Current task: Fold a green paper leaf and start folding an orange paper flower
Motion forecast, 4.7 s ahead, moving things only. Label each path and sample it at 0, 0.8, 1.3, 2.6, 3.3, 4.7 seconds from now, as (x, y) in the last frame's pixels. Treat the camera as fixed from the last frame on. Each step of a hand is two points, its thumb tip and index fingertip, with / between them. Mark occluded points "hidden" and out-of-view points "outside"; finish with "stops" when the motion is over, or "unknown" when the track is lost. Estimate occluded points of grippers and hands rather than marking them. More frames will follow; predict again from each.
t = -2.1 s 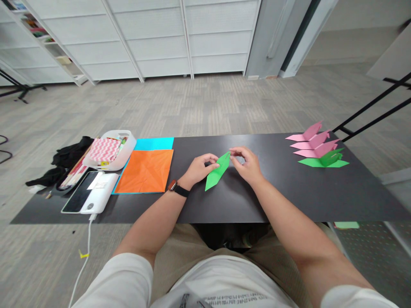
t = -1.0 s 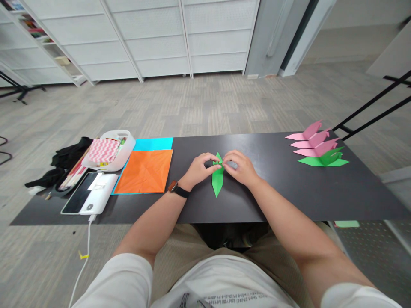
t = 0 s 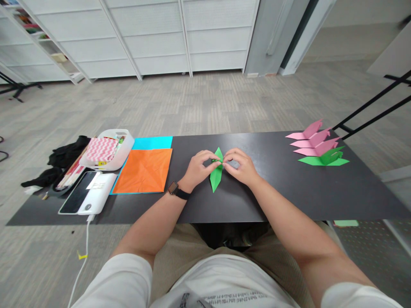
green origami crane: (216, 170) (219, 172) (216, 172) (219, 169) (245, 160) (335, 170)
left hand: (220, 162)/(219, 162) (220, 162)/(217, 163) (219, 160)/(216, 163) (215, 169)/(212, 169) (210, 158)/(210, 159) (210, 160)/(209, 161)
right hand: (224, 163)/(224, 164) (221, 165)/(221, 165) (220, 169)/(219, 165) (224, 168)/(224, 167) (247, 156)/(247, 159) (333, 177)/(332, 177)

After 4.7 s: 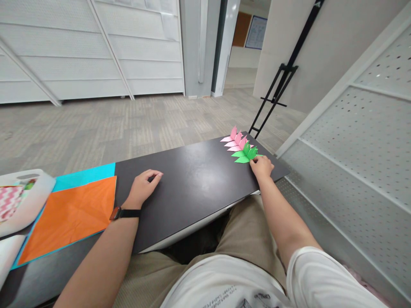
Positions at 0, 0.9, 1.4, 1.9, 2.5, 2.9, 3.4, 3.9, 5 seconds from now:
right hand: (252, 161)/(253, 162) (252, 161)/(254, 161) (254, 161)/(254, 161) (254, 161)/(254, 161) (254, 161)/(254, 162) (255, 161)/(257, 159) (243, 134)/(241, 132) (198, 162)/(197, 160) (235, 166)/(237, 162)

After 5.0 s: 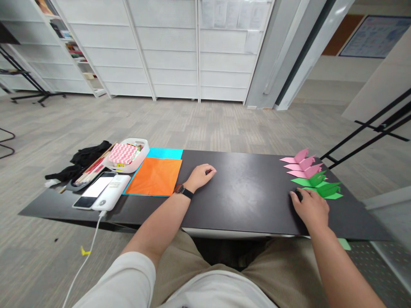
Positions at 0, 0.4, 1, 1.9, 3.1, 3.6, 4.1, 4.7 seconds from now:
orange paper sheet: (155, 176) (155, 176) (155, 176) (155, 176) (223, 179) stops
left hand: (215, 171)/(215, 174) (213, 169)/(215, 169) (208, 165)/(209, 160) (176, 173)/(171, 173) (235, 173)/(234, 176) (217, 173)/(219, 167) (222, 188)/(223, 171) (211, 193)/(212, 169)
right hand: (294, 193)/(298, 190) (265, 169)/(266, 161) (246, 166)/(242, 162) (245, 166)/(240, 164) (243, 161)/(239, 160) (236, 169)/(234, 164) (225, 181)/(224, 170) (229, 182)/(228, 169)

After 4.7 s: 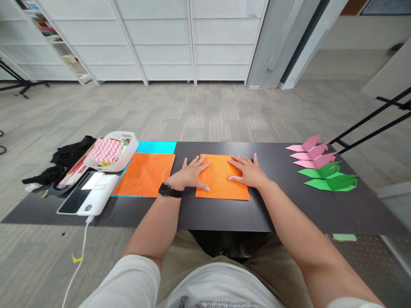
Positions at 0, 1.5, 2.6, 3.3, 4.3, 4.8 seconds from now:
orange paper sheet: (222, 177) (223, 162) (226, 158) (221, 161) (219, 166) (218, 167)
left hand: (209, 190)/(210, 163) (217, 173)/(217, 176) (205, 166)/(205, 165) (203, 171)/(195, 175) (222, 176)/(223, 162) (223, 177)/(222, 162)
right hand: (228, 177)/(227, 161) (246, 170)/(234, 161) (244, 164)/(242, 166) (240, 167)/(244, 146) (238, 172)/(232, 163) (238, 172)/(232, 164)

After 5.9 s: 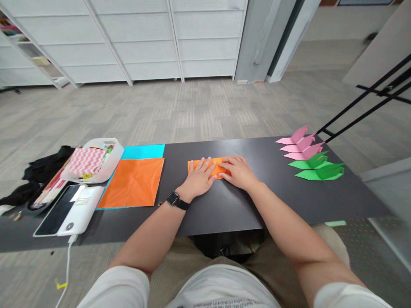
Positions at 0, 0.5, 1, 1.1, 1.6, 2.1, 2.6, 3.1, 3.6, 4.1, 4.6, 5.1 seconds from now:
orange paper sheet: (211, 169) (211, 169) (212, 168) (212, 168) (212, 169) (212, 167) (214, 166) (215, 167) (215, 168) (213, 166) (209, 164) (208, 159)
left hand: (215, 176)/(216, 164) (215, 176)/(216, 164) (215, 176)/(216, 164) (215, 176)/(216, 164) (215, 176)/(216, 164) (208, 173)/(209, 159) (185, 176)/(185, 156) (215, 174)/(217, 167) (215, 174)/(216, 166) (211, 172)/(214, 166) (214, 175)/(215, 167) (211, 167)/(213, 170)
right hand: (221, 174)/(219, 167) (218, 177)/(219, 166) (234, 175)/(230, 162) (238, 175)/(233, 160) (222, 176)/(219, 167) (226, 173)/(223, 165) (226, 173)/(223, 166) (226, 173)/(222, 165) (221, 175)/(220, 164) (241, 165)/(234, 159) (233, 168)/(226, 166) (234, 168)/(226, 158)

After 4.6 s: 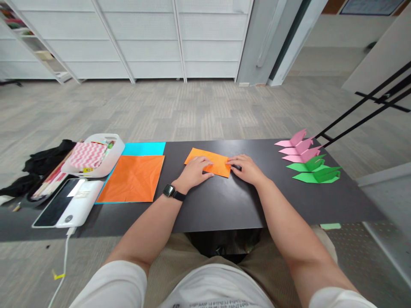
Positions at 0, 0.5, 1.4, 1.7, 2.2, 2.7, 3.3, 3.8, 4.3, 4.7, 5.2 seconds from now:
orange paper sheet: (209, 163) (208, 158) (220, 164) (220, 162) (220, 169) (225, 173) (224, 174) (223, 173) stops
left hand: (213, 174)/(214, 166) (211, 166)/(212, 169) (207, 168)/(210, 169) (213, 172)/(215, 170) (210, 171)/(213, 176) (212, 182)/(216, 182) (212, 177)/(214, 179) (209, 176)/(211, 176) (212, 179)/(215, 174) (211, 178)/(214, 174) (213, 178)/(217, 170)
right hand: (232, 168)/(225, 165) (233, 168)/(225, 158) (227, 170)/(224, 166) (229, 168)/(225, 166) (231, 164)/(230, 166) (229, 162)/(228, 157) (227, 166)/(224, 165) (225, 165)/(222, 165) (225, 166)/(222, 165) (225, 165)/(221, 163) (225, 172)/(222, 168)

